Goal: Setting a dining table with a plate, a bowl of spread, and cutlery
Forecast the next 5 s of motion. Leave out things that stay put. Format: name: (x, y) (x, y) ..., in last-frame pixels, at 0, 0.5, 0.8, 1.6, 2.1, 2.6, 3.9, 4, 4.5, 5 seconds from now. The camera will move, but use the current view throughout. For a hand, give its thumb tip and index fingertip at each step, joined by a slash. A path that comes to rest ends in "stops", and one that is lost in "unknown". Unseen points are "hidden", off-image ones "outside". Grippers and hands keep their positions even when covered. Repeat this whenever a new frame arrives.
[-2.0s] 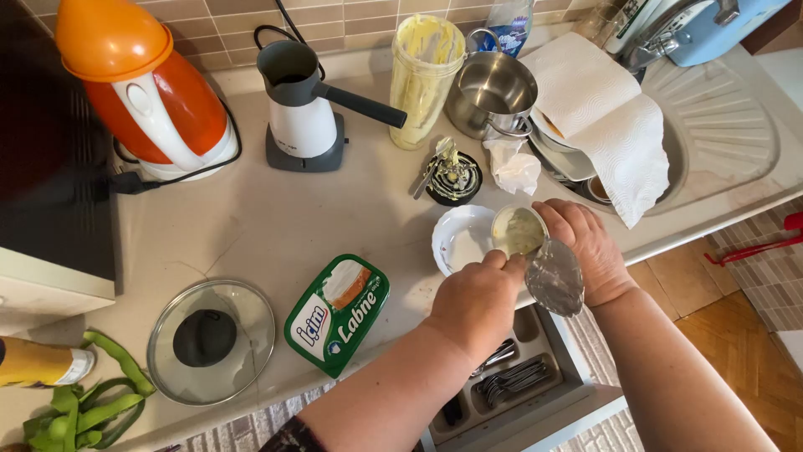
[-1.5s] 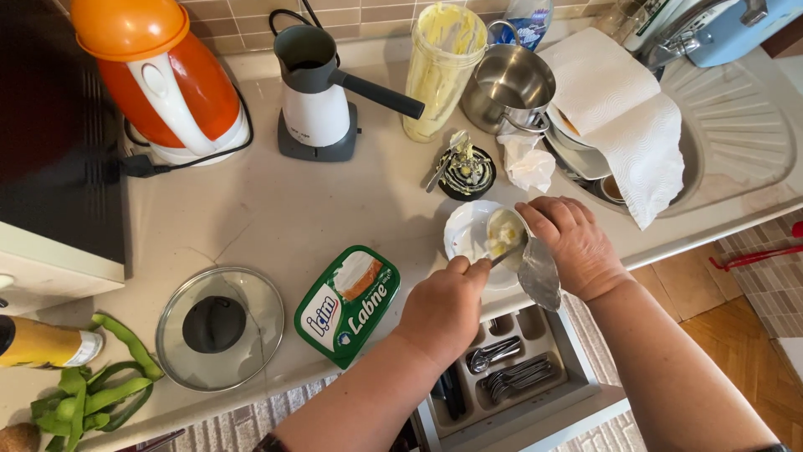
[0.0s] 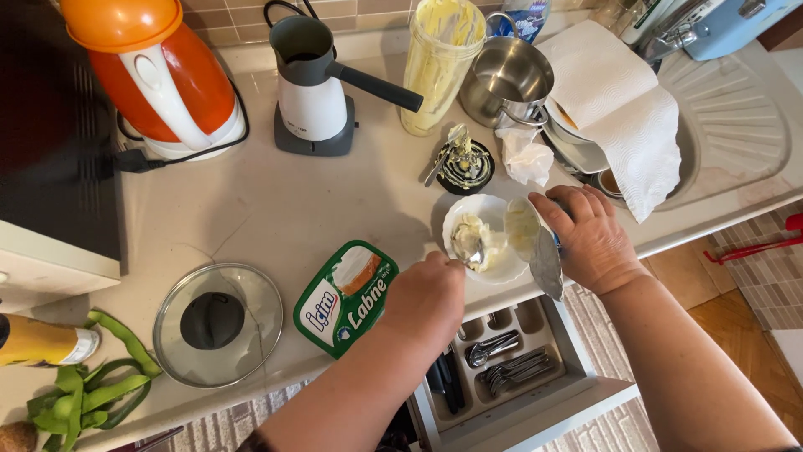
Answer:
white plastic cup with foil lid: (529, 230) (531, 227) (522, 219) (530, 225) (536, 221) (539, 211) (515, 226) (518, 222) (534, 215) (545, 207)
metal spoon: (459, 255) (496, 243) (518, 226) (482, 247) (470, 255) (527, 207) (517, 226) (519, 227) (486, 231) (483, 230)
left hand: (450, 284)/(452, 277) (474, 276)/(480, 255) (507, 246)/(516, 229) (448, 278)/(462, 255) (446, 280)/(455, 264) (500, 226)/(505, 224) (483, 243)/(498, 243) (484, 252)/(497, 249) (447, 254)/(458, 251) (430, 264)/(455, 239)
right hand: (546, 227)/(528, 195) (551, 225)/(536, 189) (541, 208)/(522, 183) (546, 244)/(522, 192) (566, 222)/(541, 186) (550, 215)/(552, 172) (542, 208)/(520, 186) (549, 203)/(524, 181) (556, 208)/(541, 177) (562, 214)/(563, 174)

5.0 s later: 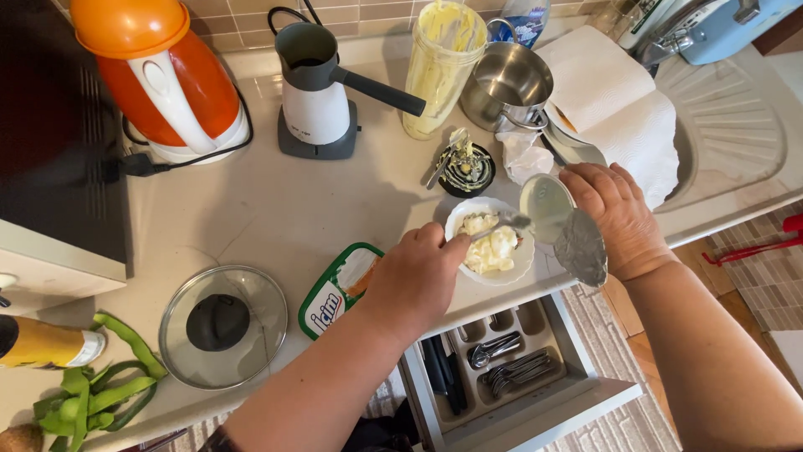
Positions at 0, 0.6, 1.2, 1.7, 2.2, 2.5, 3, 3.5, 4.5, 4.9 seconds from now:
white plastic cup with foil lid: (548, 208) (564, 203) (566, 231) (581, 232) (545, 223) (537, 206) (555, 204) (550, 209) (595, 184) (471, 154)
metal spoon: (488, 231) (483, 227) (539, 247) (530, 233) (523, 220) (491, 228) (487, 245) (507, 236) (485, 258) (486, 271)
left hand: (436, 264)/(460, 240) (437, 266)/(461, 232) (511, 275)/(521, 262) (553, 241)/(551, 252) (500, 236)/(499, 234) (431, 254)/(458, 241) (447, 268)/(460, 256) (471, 264)/(479, 249) (439, 284)/(455, 283) (449, 313)/(463, 281)
right hand: (566, 215)/(567, 175) (567, 229)/(585, 168) (565, 246)/(602, 188) (575, 230)/(585, 191) (548, 226)/(551, 177) (549, 205)/(551, 170) (562, 218)/(580, 170) (561, 212)/(562, 173) (559, 217)/(630, 157) (451, 186)/(470, 158)

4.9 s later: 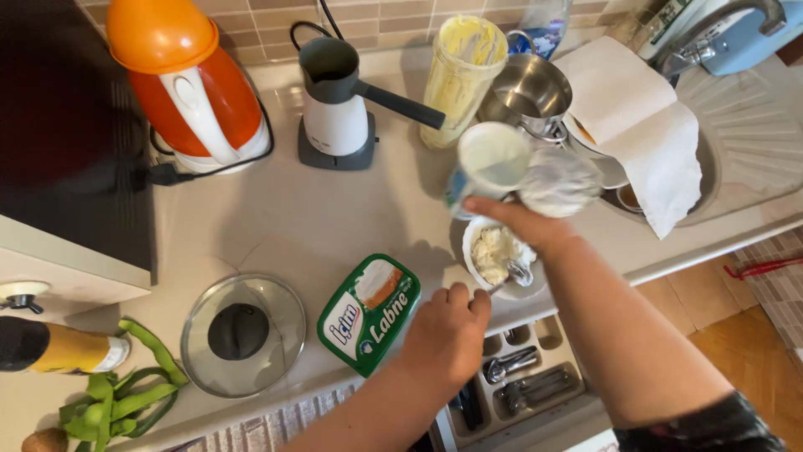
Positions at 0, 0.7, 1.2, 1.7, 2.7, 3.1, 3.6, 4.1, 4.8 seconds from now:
white plastic cup with foil lid: (487, 167) (407, 167) (407, 172) (407, 172) (407, 172) (407, 172) (407, 172) (407, 172) hidden
metal spoon: (501, 284) (499, 293) (497, 300) (491, 261) (505, 268) (529, 281) (517, 348) (527, 345) outside
white scalloped bowl: (504, 256) (504, 256) (504, 256) (511, 253) (526, 260) (569, 318) (564, 404) outside outside
left hand: (462, 326)/(477, 294) (480, 351)/(486, 309) (472, 338)/(483, 303) (463, 300)/(473, 271) (473, 296)/(489, 274) (475, 308)/(510, 281) (487, 325)/(502, 332) (545, 379)/(536, 345) outside
right hand: (467, 199)/(485, 170) (399, 197)/(418, 168) (479, 228)/(472, 207) (541, 282)/(539, 269) (541, 282)/(538, 259) (577, 342)/(570, 311) (583, 441)/(575, 397) outside outside

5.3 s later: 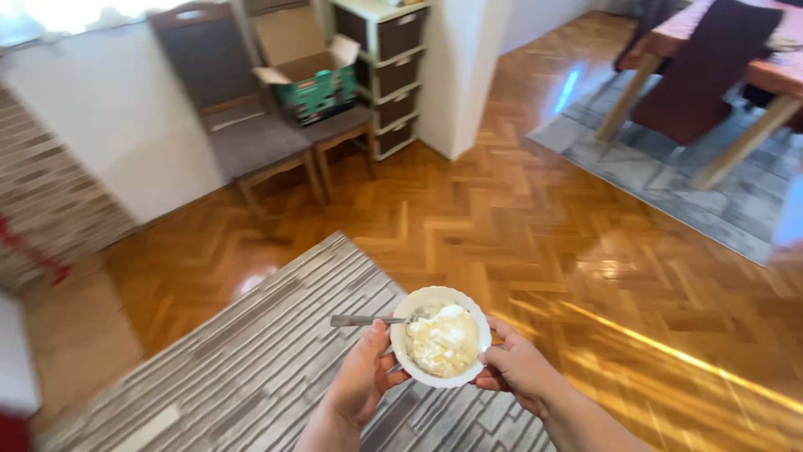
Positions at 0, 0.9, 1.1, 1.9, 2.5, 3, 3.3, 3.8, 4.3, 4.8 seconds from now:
metal spoon: (374, 320) (547, 117) (569, 101) (579, 35) (605, 12) outside outside outside outside outside
white scalloped bowl: (440, 336) (583, 134) (604, 115) (604, 44) (626, 19) outside outside outside outside outside
left hand: (377, 324)/(400, 319) (556, 107)/(566, 119) (575, 91)/(587, 104) (585, 26)/(591, 36) (608, 3)/(613, 13) outside outside outside outside outside
right hand: (480, 361)/(470, 320) (604, 150)/(600, 143) (622, 127)/(617, 123) (615, 53)/(616, 52) (639, 27)/(638, 27) (633, 9)/(636, 12) (650, 6)/(655, 10) outside/(691, 5) outside (729, 1)/(737, 5)

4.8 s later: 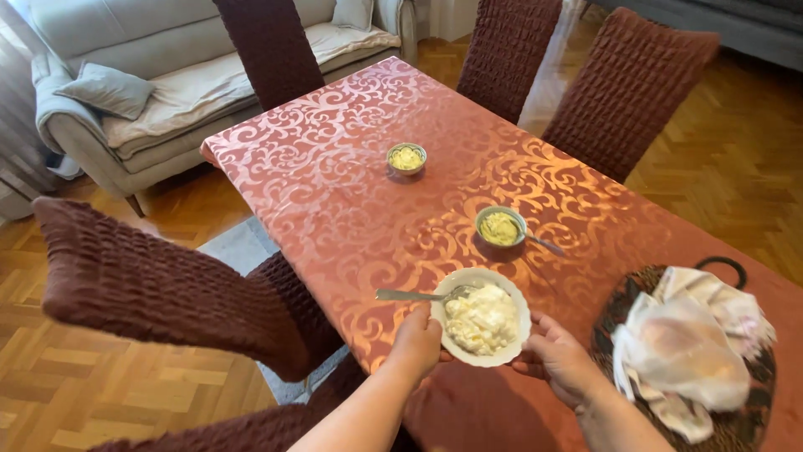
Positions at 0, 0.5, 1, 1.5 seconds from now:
metal spoon: (420, 296) (383, 238) (407, 206) (408, 199)
white scalloped bowl: (481, 316) (429, 239) (444, 202) (446, 200)
left hand: (433, 323)/(448, 311) (401, 252)/(407, 248) (424, 216)/(427, 209) (422, 213)/(428, 207)
right hand: (523, 347)/(518, 315) (485, 345)/(485, 319) (475, 365)/(480, 338) (484, 353)/(479, 337)

